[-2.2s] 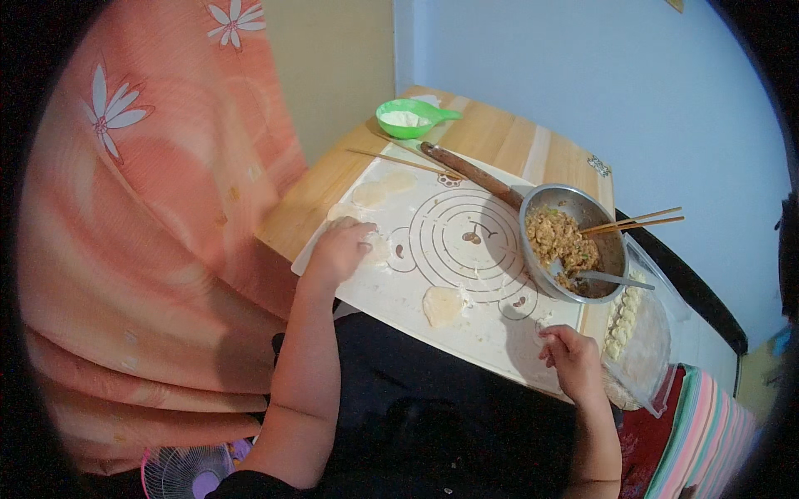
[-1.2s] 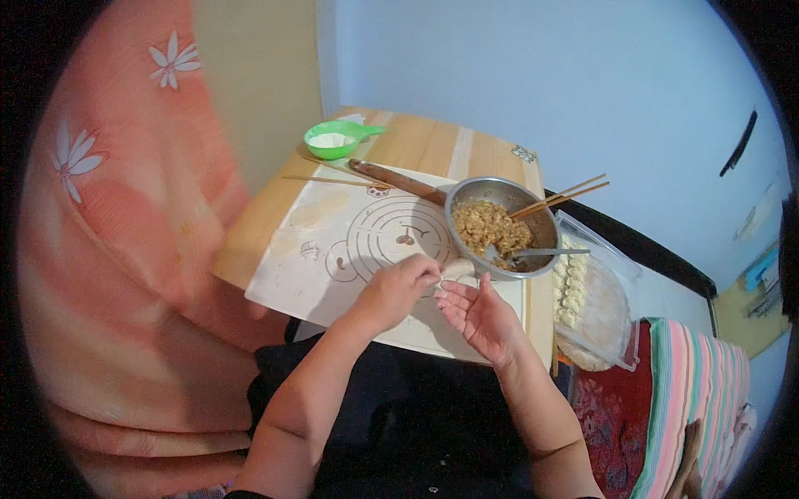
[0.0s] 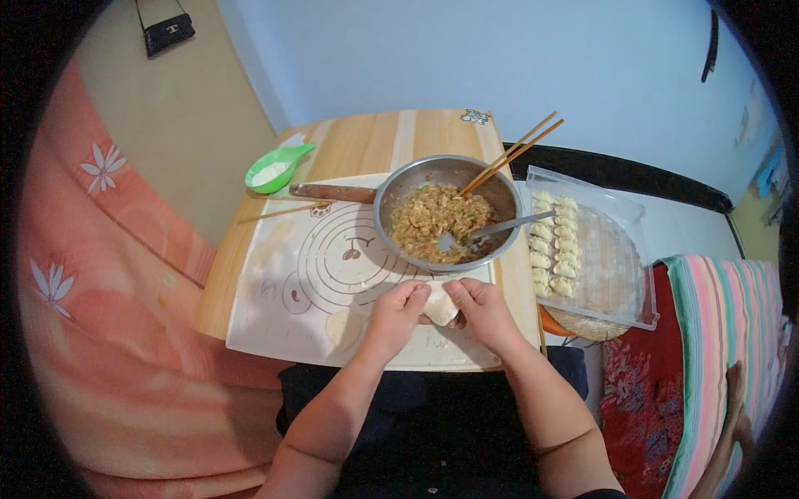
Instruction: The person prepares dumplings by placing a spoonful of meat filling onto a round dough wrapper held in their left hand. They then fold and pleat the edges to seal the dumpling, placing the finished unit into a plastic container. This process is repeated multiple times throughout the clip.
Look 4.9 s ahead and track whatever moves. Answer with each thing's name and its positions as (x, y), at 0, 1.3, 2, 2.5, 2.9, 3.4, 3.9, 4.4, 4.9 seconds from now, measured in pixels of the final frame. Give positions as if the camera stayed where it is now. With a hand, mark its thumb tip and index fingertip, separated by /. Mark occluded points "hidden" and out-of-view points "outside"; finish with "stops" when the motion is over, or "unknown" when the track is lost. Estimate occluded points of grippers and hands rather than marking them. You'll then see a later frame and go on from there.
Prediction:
round dough dumpling wrapper: (439, 303) (432, 308) (430, 310) (395, 285) (377, 275) (376, 273) (375, 273) (377, 271) (385, 276)
flat metal filling spatula: (502, 227) (502, 227) (502, 227) (502, 227) (485, 221) (444, 214) (449, 220) (448, 210) (452, 234)
left hand: (428, 293)/(435, 288) (421, 298)/(426, 296) (422, 299)/(424, 300) (382, 270)/(401, 269) (364, 261)/(382, 259) (363, 259)/(380, 256) (361, 259)/(378, 256) (363, 258)/(381, 254) (368, 263)/(391, 259)
right hand: (449, 283)/(442, 300) (438, 312)/(435, 307) (430, 317)/(435, 304) (552, 231)/(555, 219) (506, 211)/(508, 209) (441, 216)/(440, 210) (459, 221)/(456, 213) (449, 214)/(449, 210) (465, 234)/(464, 228)

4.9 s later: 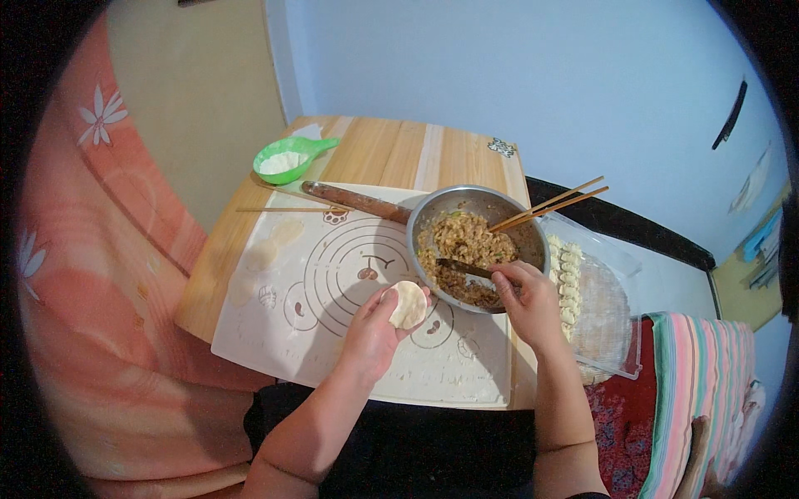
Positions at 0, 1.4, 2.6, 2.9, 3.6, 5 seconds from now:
flat metal filling spatula: (481, 272) (484, 294) (468, 307) (474, 311) (485, 310) (472, 294)
left hand: (392, 289)/(414, 287) (387, 293)/(406, 286) (371, 284)/(411, 277) (376, 284)/(421, 282) (371, 286)/(407, 275) (361, 282)/(406, 269)
right hand: (499, 277)/(497, 270) (502, 295)/(495, 289) (516, 328)/(505, 314) (519, 335)/(511, 324) (536, 331)/(526, 316) (525, 296)/(508, 292)

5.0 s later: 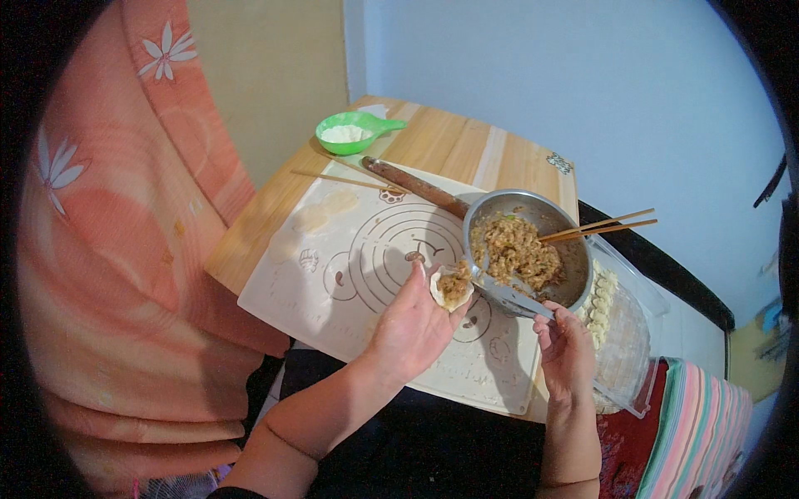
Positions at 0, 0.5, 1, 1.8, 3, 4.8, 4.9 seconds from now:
round dough dumpling wrapper: (451, 288) (456, 287) (453, 281) (454, 296) (461, 306) (479, 249) (481, 246)
flat metal filling spatula: (514, 297) (545, 300) (522, 323) (511, 311) (555, 301) (541, 292) (532, 295)
left hand: (414, 261)/(458, 258) (418, 262)/(465, 264) (414, 260)/(463, 254) (421, 263)/(471, 267) (435, 276)/(477, 281) (452, 233)/(480, 226) (452, 229)/(478, 222)
right hand: (564, 308)/(548, 302) (561, 312)/(560, 301) (532, 362)/(538, 343) (558, 346)/(557, 339) (596, 321)/(595, 311) (568, 324)/(569, 317) (558, 326)/(561, 317)

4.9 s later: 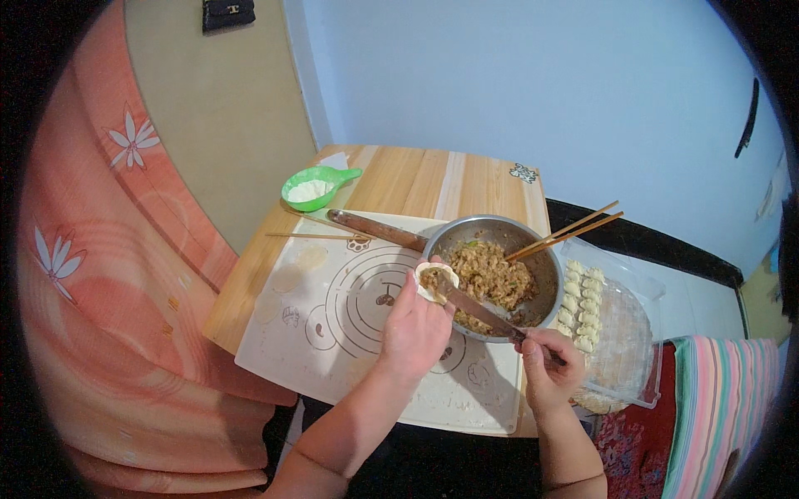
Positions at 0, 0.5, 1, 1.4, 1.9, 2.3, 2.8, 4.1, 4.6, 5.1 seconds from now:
round dough dumpling wrapper: (436, 282) (431, 278) (432, 278) (436, 281) (440, 283) (442, 286) (438, 303) (470, 363) stops
flat metal filling spatula: (493, 321) (496, 313) (507, 304) (516, 302) (518, 303) (528, 298) (554, 291) (543, 295) stops
left hand: (404, 272)/(430, 259) (401, 272)/(425, 256) (399, 274)/(424, 258) (399, 275)/(427, 259) (403, 276)/(433, 260) (407, 275)/(438, 263) (410, 283)/(445, 277) (453, 342)/(484, 331) (457, 345)/(482, 327) (477, 381)/(482, 344)
right hand: (525, 346)/(526, 336) (527, 335)/(529, 326) (539, 322)/(539, 316) (550, 324)/(550, 315) (542, 322)/(544, 313) (562, 312)/(563, 305) (587, 296)/(593, 289) (488, 384)/(477, 377) (486, 368)/(489, 361) (488, 372)/(492, 355)

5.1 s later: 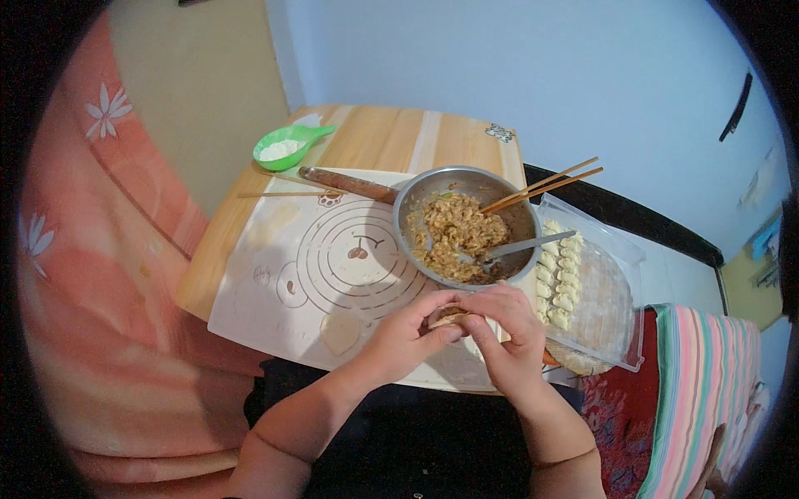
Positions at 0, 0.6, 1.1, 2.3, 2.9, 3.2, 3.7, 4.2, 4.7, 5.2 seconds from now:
round dough dumpling wrapper: (447, 319) (440, 308) (436, 313) (439, 328) (439, 334) (453, 309) (446, 313) (450, 312) (453, 315) (454, 320)
left hand: (455, 333)/(460, 295) (436, 316)/(443, 286) (433, 324)/(439, 293) (445, 342)/(442, 318) (446, 348)/(451, 326) (460, 334)/(466, 297) (454, 331)/(458, 303) (451, 329)/(461, 307) stops
right hand: (467, 321)/(471, 302) (462, 325)/(463, 307) (465, 323)/(466, 310) (463, 337)/(467, 323) (465, 337)/(465, 324) (471, 324)/(474, 310) (460, 329)/(461, 311) (463, 324)/(471, 305) (464, 326)/(466, 311) (460, 320)/(467, 303)

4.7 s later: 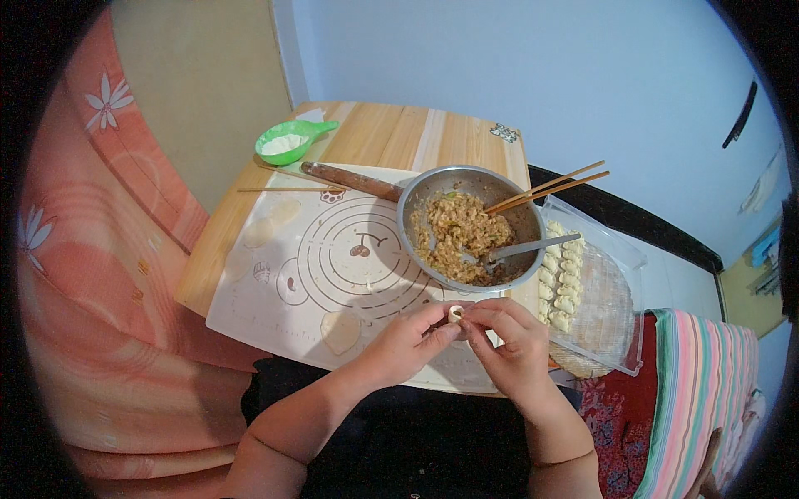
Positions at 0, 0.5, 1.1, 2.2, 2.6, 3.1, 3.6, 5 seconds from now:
round dough dumpling wrapper: (457, 316) (457, 321) (454, 331) (452, 331) (453, 327) (450, 322) (447, 316) (443, 340)
left hand: (454, 330)/(463, 309) (454, 330)/(464, 311) (451, 329)/(460, 319) (448, 320)/(459, 308) (449, 325)/(461, 305) (450, 326)/(458, 301) (451, 327)/(456, 296) (431, 296)/(464, 305)
right hand: (468, 328)/(470, 312) (463, 321)/(471, 304) (461, 321)/(465, 304) (462, 320)/(462, 298) (465, 320)/(464, 295) (465, 319)/(467, 295) (463, 316)/(470, 293) (448, 357)/(448, 317)

